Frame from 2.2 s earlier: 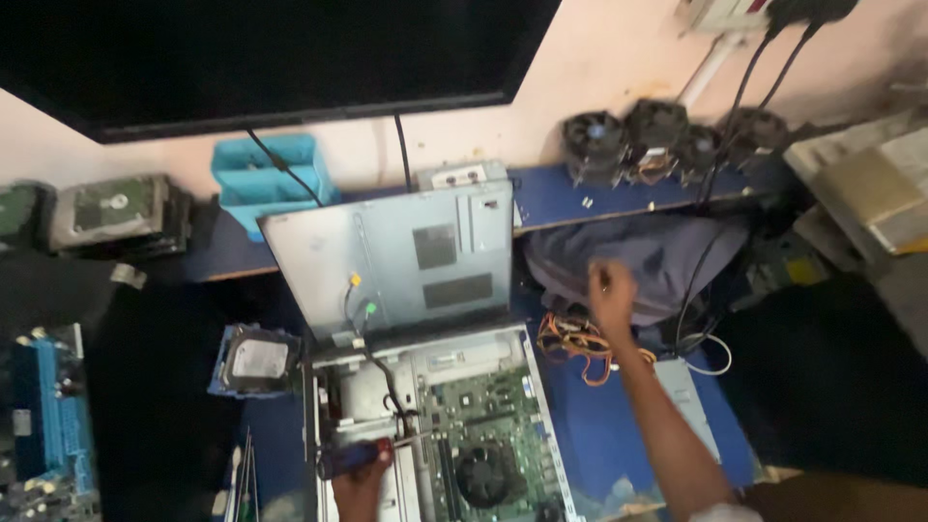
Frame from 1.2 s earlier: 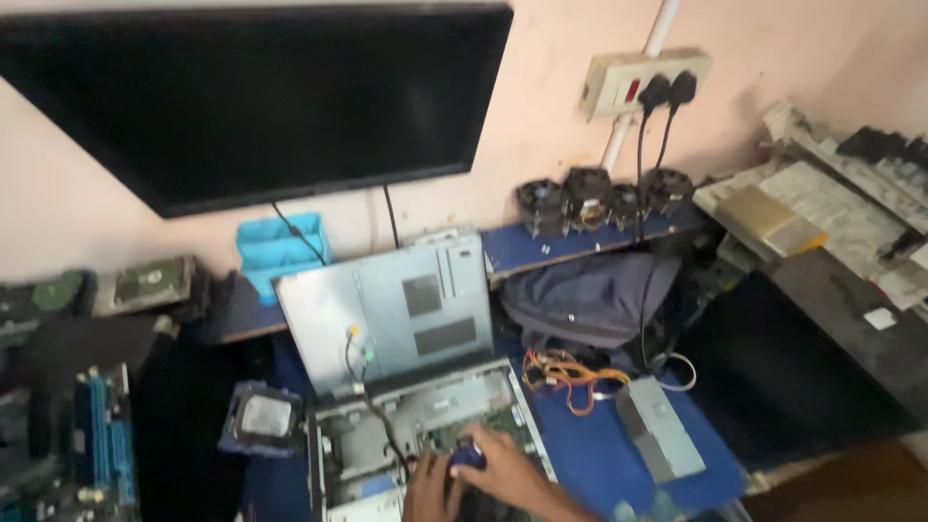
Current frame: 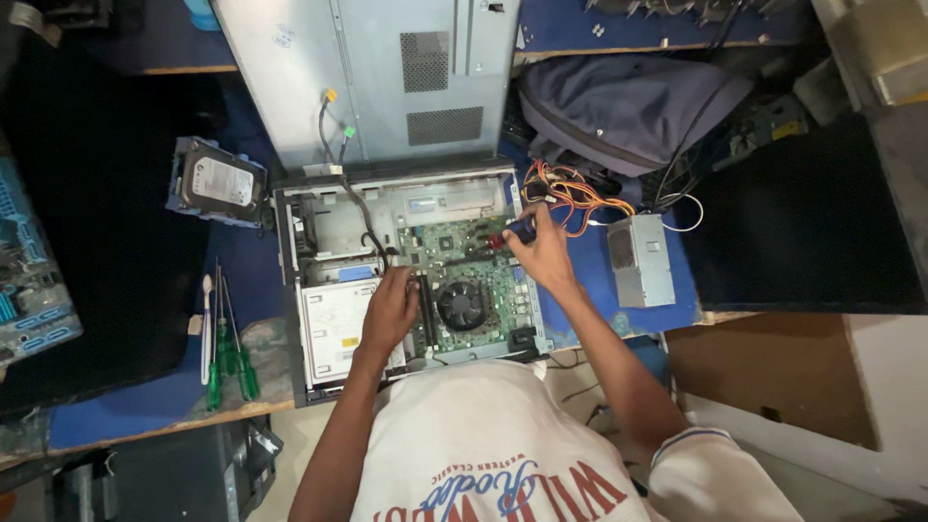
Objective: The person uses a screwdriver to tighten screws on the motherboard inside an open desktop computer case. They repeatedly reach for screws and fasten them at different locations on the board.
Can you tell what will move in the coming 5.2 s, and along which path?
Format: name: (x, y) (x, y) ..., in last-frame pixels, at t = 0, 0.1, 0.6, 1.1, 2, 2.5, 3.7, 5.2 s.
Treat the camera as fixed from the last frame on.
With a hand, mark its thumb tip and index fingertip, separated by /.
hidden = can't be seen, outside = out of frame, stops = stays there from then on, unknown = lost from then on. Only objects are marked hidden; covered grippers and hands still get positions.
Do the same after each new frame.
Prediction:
blue and red handled screwdriver: (505, 238) (510, 231) (524, 216) (478, 249) (468, 251) (445, 250) (418, 243) (426, 247)
left hand: (416, 287)/(415, 268) (415, 287)/(414, 268) (413, 289)/(414, 268) (408, 291)/(411, 270) (408, 292)/(412, 270) (410, 283)/(413, 263) (433, 255)/(424, 235) (425, 264)/(433, 232)
right hand: (508, 231)/(526, 217) (513, 228)/(531, 215) (524, 215)/(543, 200) (482, 244)/(498, 226) (469, 249)/(483, 232) (443, 256)/(447, 235) (421, 253)/(425, 235) (422, 253)/(436, 232)

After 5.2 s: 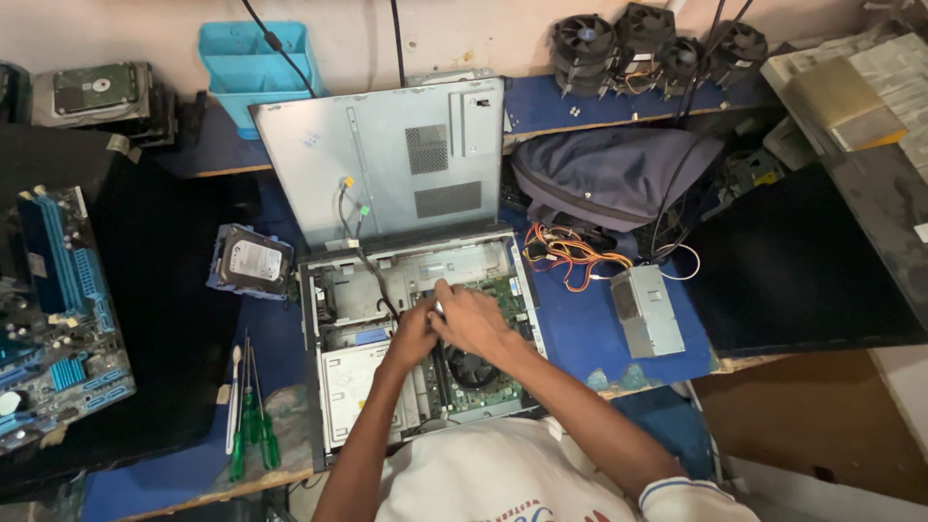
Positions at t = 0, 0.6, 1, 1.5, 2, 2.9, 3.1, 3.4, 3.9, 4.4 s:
left hand: (439, 327)/(445, 297) (449, 316)/(438, 295) (441, 326)/(439, 297) (454, 323)/(440, 306) (453, 314)/(441, 300) (443, 326)/(441, 303) (440, 324)/(438, 306) (448, 323)/(438, 301) (449, 330)/(443, 302) (449, 322)/(444, 296)

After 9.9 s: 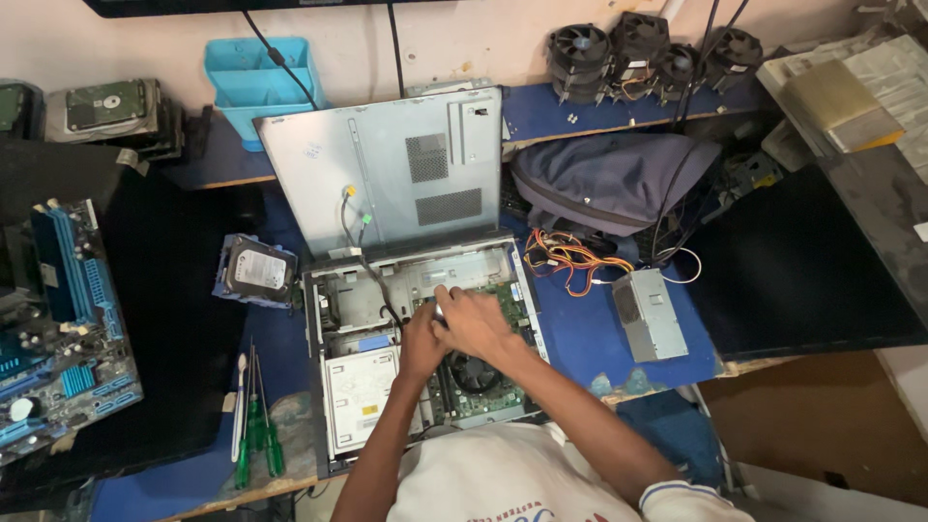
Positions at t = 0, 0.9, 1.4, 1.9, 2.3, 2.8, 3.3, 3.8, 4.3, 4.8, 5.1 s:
blue and red handled screwdriver: (438, 312) (436, 323) (436, 315) (435, 324) (435, 315) (435, 323) (438, 312) (447, 317) (422, 307) (382, 335) (374, 345)
left hand: (448, 326)/(436, 298) (447, 326)/(440, 303) (452, 322)/(441, 298) (446, 328)/(440, 300) (452, 320)/(443, 299) (447, 330)/(439, 301) (450, 322)/(440, 302) (447, 335)/(442, 303) (433, 317)/(425, 302) (393, 336)/(389, 329) (389, 341)/(382, 335)
right hand: (437, 323)/(447, 299) (452, 329)/(437, 300) (432, 319)/(447, 302) (445, 332)/(435, 301) (434, 321)/(445, 304) (443, 334)/(436, 301) (432, 324)/(444, 299) (446, 323)/(444, 284) (469, 321)/(464, 315) (450, 335)/(447, 323) (443, 333)/(433, 329)

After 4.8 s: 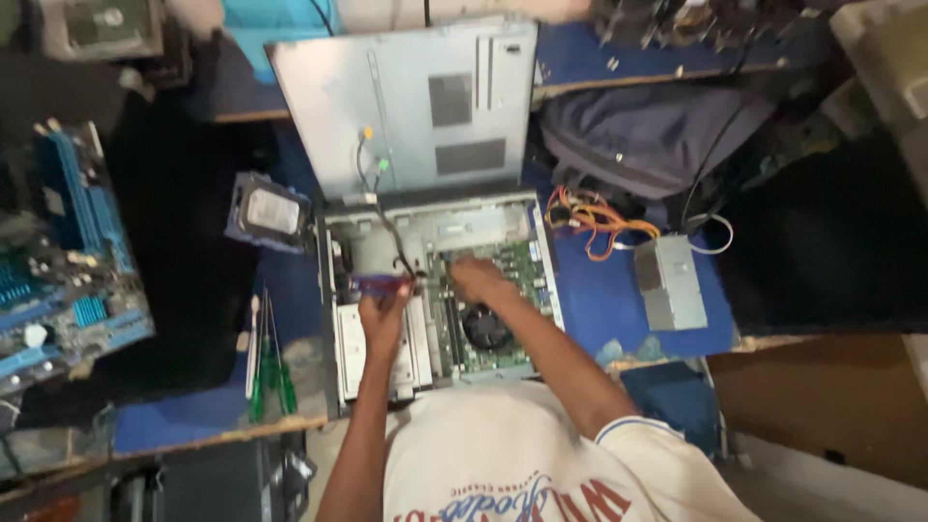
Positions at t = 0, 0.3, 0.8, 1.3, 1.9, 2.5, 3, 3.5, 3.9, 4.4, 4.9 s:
blue and red handled screwdriver: (394, 286) (386, 294) (393, 293) (391, 297) (388, 305) (384, 319) (387, 327) (390, 326) (389, 321) (391, 307) (459, 264)
left hand: (405, 287)/(401, 280) (401, 292)/(394, 285) (408, 292)/(397, 284) (405, 296)/(396, 288) (399, 308)/(390, 300) (396, 322)/(386, 315) (395, 330)/(384, 322) (398, 329)/(388, 321) (398, 326)/(387, 317) (405, 310)/(397, 303) (472, 277)/(465, 267)
right hand: (462, 290)/(460, 278) (455, 287)/(445, 282) (459, 287)/(454, 283) (465, 270)/(458, 258) (565, 178)/(559, 176) (641, 73)/(633, 65) (624, 67)/(621, 60) (627, 65)/(623, 56) (639, 83)/(635, 83) (555, 256)/(551, 254) (593, 251)/(591, 247)

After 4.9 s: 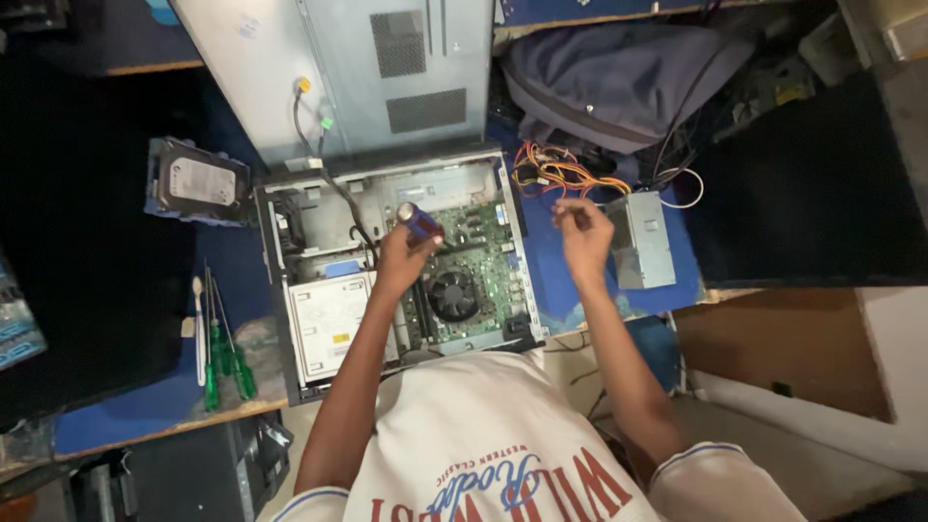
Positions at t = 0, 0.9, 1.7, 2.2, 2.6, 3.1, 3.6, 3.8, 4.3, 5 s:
blue and red handled screwdriver: (423, 228) (455, 234) (517, 246) (505, 333) (488, 338) (461, 343) (436, 344) (435, 338) hidden hidden
left hand: (438, 241)/(431, 231) (466, 252)/(461, 231) (495, 258)/(489, 231) (388, 290)/(379, 277) (393, 291)/(384, 277) (399, 305)/(402, 299) (443, 330)/(452, 307) (447, 321)/(455, 307) (454, 332)/(454, 306) (453, 340)/(451, 311)
right hand: (562, 209)/(560, 205) (558, 221)/(554, 217) (517, 243)/(539, 225) (513, 340)/(531, 316) (494, 346)/(512, 324) (466, 355)/(473, 341) (445, 353)/(442, 335) (443, 342)/(447, 333) (437, 351)/(432, 333) (444, 344)/(456, 325)

